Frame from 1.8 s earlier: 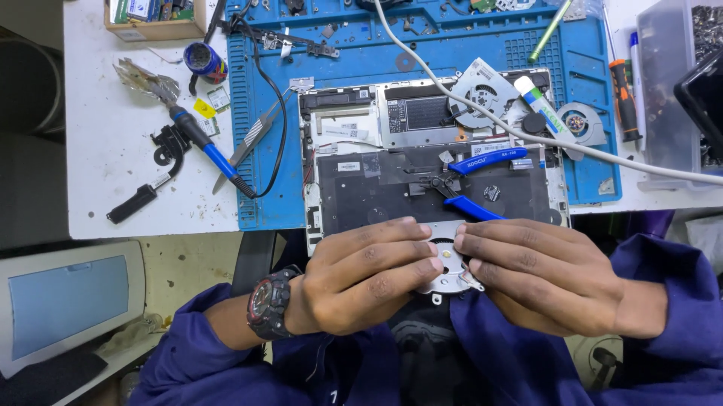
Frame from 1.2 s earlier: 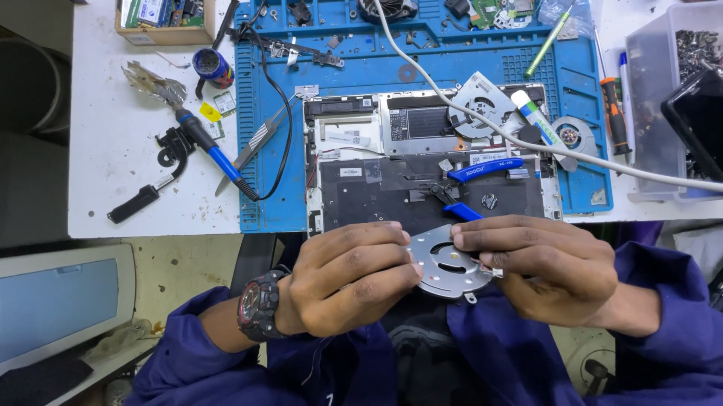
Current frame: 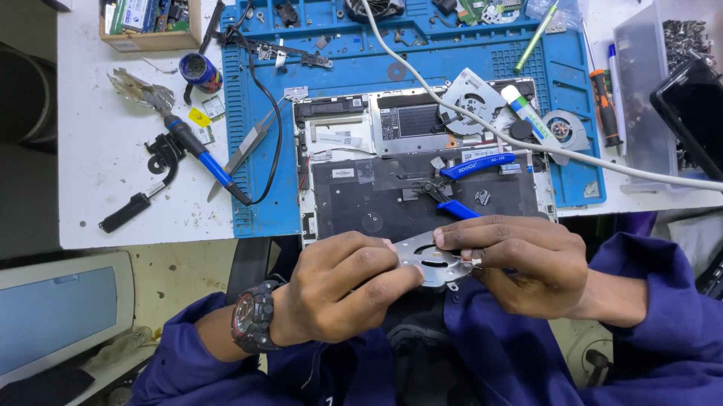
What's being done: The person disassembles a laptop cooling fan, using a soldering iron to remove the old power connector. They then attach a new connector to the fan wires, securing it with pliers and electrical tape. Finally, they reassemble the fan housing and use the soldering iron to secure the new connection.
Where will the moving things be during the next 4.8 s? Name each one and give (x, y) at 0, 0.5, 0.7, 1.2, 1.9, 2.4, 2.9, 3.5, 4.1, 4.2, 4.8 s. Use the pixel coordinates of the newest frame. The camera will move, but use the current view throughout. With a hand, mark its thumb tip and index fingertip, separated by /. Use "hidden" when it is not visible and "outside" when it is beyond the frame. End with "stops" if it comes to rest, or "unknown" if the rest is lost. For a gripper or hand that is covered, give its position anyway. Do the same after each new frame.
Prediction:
black and silver laptop cooling fan: (430, 257) (443, 265) (440, 264) (414, 235) (438, 265) (435, 283) (441, 274) (452, 272) (438, 280) (438, 280) (445, 294)
left hand: (400, 274)/(414, 271) (419, 266)/(442, 249) (412, 261)/(435, 256) (399, 244)/(407, 219) (409, 263)/(423, 261) (433, 308)/(419, 308) (424, 282)/(427, 278) (433, 282)/(444, 273) (455, 300)/(452, 289) (453, 299)/(449, 290) (445, 326)/(448, 314)
right hand: (470, 248)/(479, 269) (462, 252)/(466, 263) (462, 258)/(461, 259) (445, 266)/(446, 216) (475, 264)/(462, 250) (472, 268)/(469, 271) (482, 285)/(470, 274) (495, 285)/(482, 281) (496, 309)/(478, 290) (488, 303)/(478, 290) (488, 320)/(493, 314)

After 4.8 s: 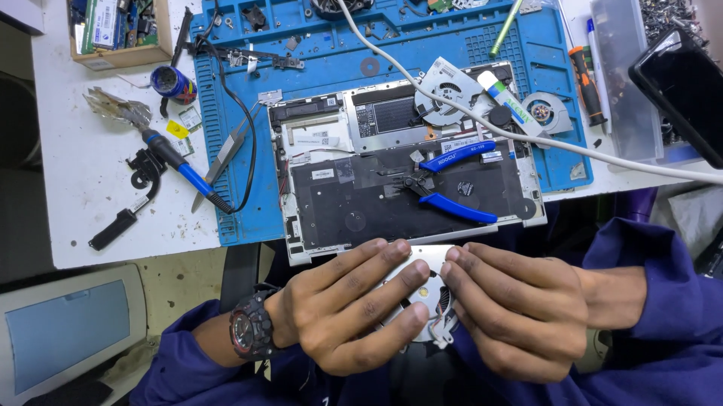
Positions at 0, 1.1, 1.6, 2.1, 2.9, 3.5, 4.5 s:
black and silver laptop cooling fan: (419, 291) (410, 296) (406, 269) (412, 249) (400, 258) (399, 251) (404, 286)
left hand: (420, 324)/(421, 312) (394, 328)/(379, 332) (385, 277)/(387, 285) (396, 276)/(422, 274) (396, 265)/(425, 278) (405, 273)/(423, 266) (409, 294)/(413, 283)
right hand: (462, 315)/(469, 308) (458, 318)/(468, 309) (450, 288)/(451, 275) (443, 242)/(433, 240) (446, 275)/(439, 250) (444, 267)/(455, 258) (439, 297)/(458, 301)

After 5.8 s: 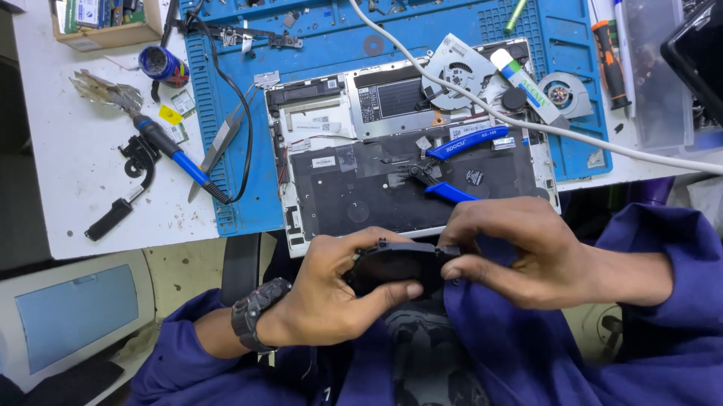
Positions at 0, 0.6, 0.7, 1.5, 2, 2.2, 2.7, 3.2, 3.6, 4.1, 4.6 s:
black and silver laptop cooling fan: (395, 267) (392, 257) (393, 256) (409, 309) (410, 309) (409, 299) (408, 282) (405, 293) (401, 298) (401, 298) (393, 287)
left hand: (418, 286)/(417, 250) (414, 274)/(410, 231) (415, 273)/(411, 232) (412, 305)/(419, 293) (414, 301)/(416, 291) (389, 282)/(419, 278) (393, 278)/(416, 266) (421, 299)/(416, 289) (415, 306)/(417, 297) (414, 315)/(423, 299) (421, 307)/(416, 306)
right hand: (448, 271)/(451, 252) (441, 246)/(431, 240) (441, 245)/(433, 244) (447, 312)/(456, 297) (446, 307)/(454, 296) (453, 304)/(446, 278) (447, 282)/(444, 266) (444, 303)/(454, 296) (445, 313)/(453, 305) (449, 313)/(460, 308) (447, 312)/(460, 308)

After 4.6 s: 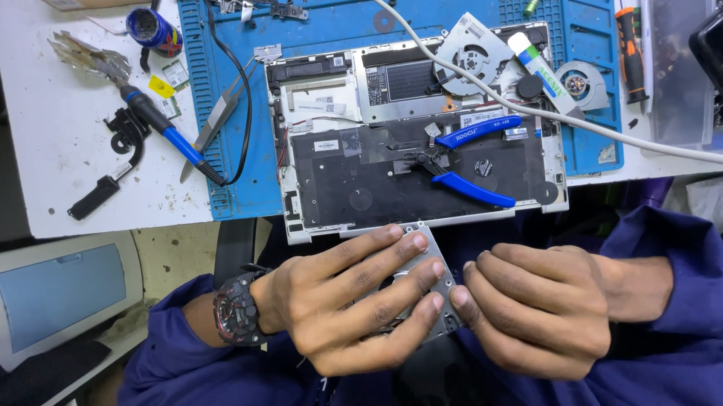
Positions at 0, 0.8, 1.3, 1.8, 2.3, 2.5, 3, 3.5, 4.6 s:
black and silver laptop cooling fan: (404, 282) (402, 275) (406, 274) (404, 274) (399, 280) (398, 281) (397, 282) (392, 250) (418, 230)
left hand: (436, 304)/(430, 303) (427, 322)/(434, 318) (424, 324)/(439, 315) (415, 338)/(436, 318) (422, 349)/(436, 328) (423, 342)/(430, 330) (421, 352)/(424, 335) (404, 258)/(379, 242) (414, 254)/(408, 152)
right hand: (460, 310)/(473, 306) (456, 307)/(467, 304) (460, 307)/(465, 308) (459, 309)/(466, 312) (470, 333)/(455, 319) (476, 344)/(453, 321) (482, 348)/(449, 322) (441, 281)/(432, 242) (451, 217)/(424, 188)

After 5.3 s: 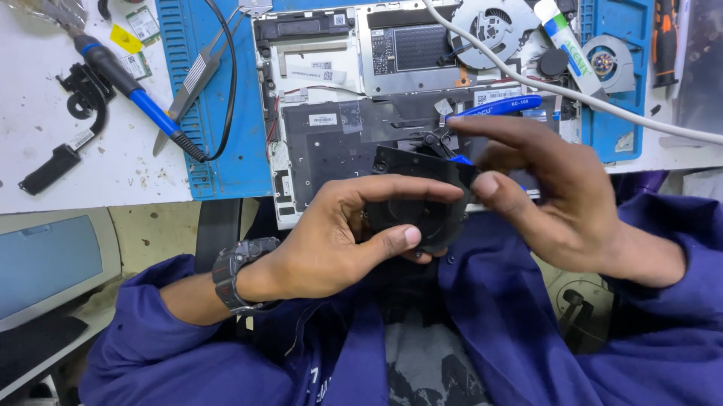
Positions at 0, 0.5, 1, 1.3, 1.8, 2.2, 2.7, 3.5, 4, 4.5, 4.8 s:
black and silver laptop cooling fan: (417, 205) (399, 197) (401, 197) (419, 210) (417, 245) (424, 230) (413, 231) stops
left hand: (425, 230)/(453, 194) (410, 221)/(440, 174) (414, 221)/(442, 174) (426, 254)/(459, 183) (454, 321)/(424, 198) (433, 243)/(439, 225) (414, 208)/(420, 208) (415, 203)/(422, 215) (411, 200)/(419, 211) (410, 202)/(419, 206) (413, 204)/(417, 212)
right hand: (477, 179)/(453, 138) (452, 239)/(434, 228) (444, 235)/(431, 230) (471, 256)/(457, 235) (467, 239)/(467, 223) (452, 230)/(451, 213) (467, 195)/(433, 184) (450, 201)/(433, 202) (453, 198)/(432, 199) (458, 202)/(443, 226) (454, 213)/(439, 231)

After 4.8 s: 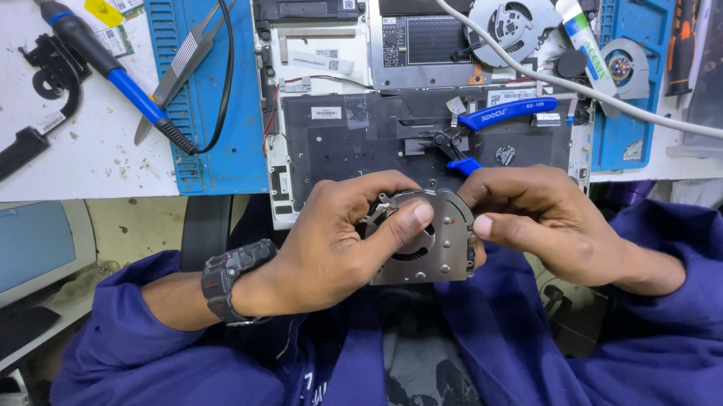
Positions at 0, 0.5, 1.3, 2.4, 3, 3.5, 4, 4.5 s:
black and silver laptop cooling fan: (420, 238) (419, 239) (421, 243) (428, 250) (429, 261) (432, 264) (431, 276) (430, 276)
left hand: (427, 210)/(429, 217) (438, 228)/(434, 214) (425, 265)/(463, 221) (441, 267)/(465, 211) (437, 241)/(445, 203) (440, 241)/(438, 224) (425, 248)/(408, 265) (419, 243)/(381, 265)
right hand: (469, 220)/(451, 238) (465, 214)/(457, 227) (461, 216)/(453, 230) (476, 213)/(470, 241) (459, 226)/(466, 241) (462, 230)/(466, 247) (460, 243)/(463, 253) (460, 233)/(442, 247)

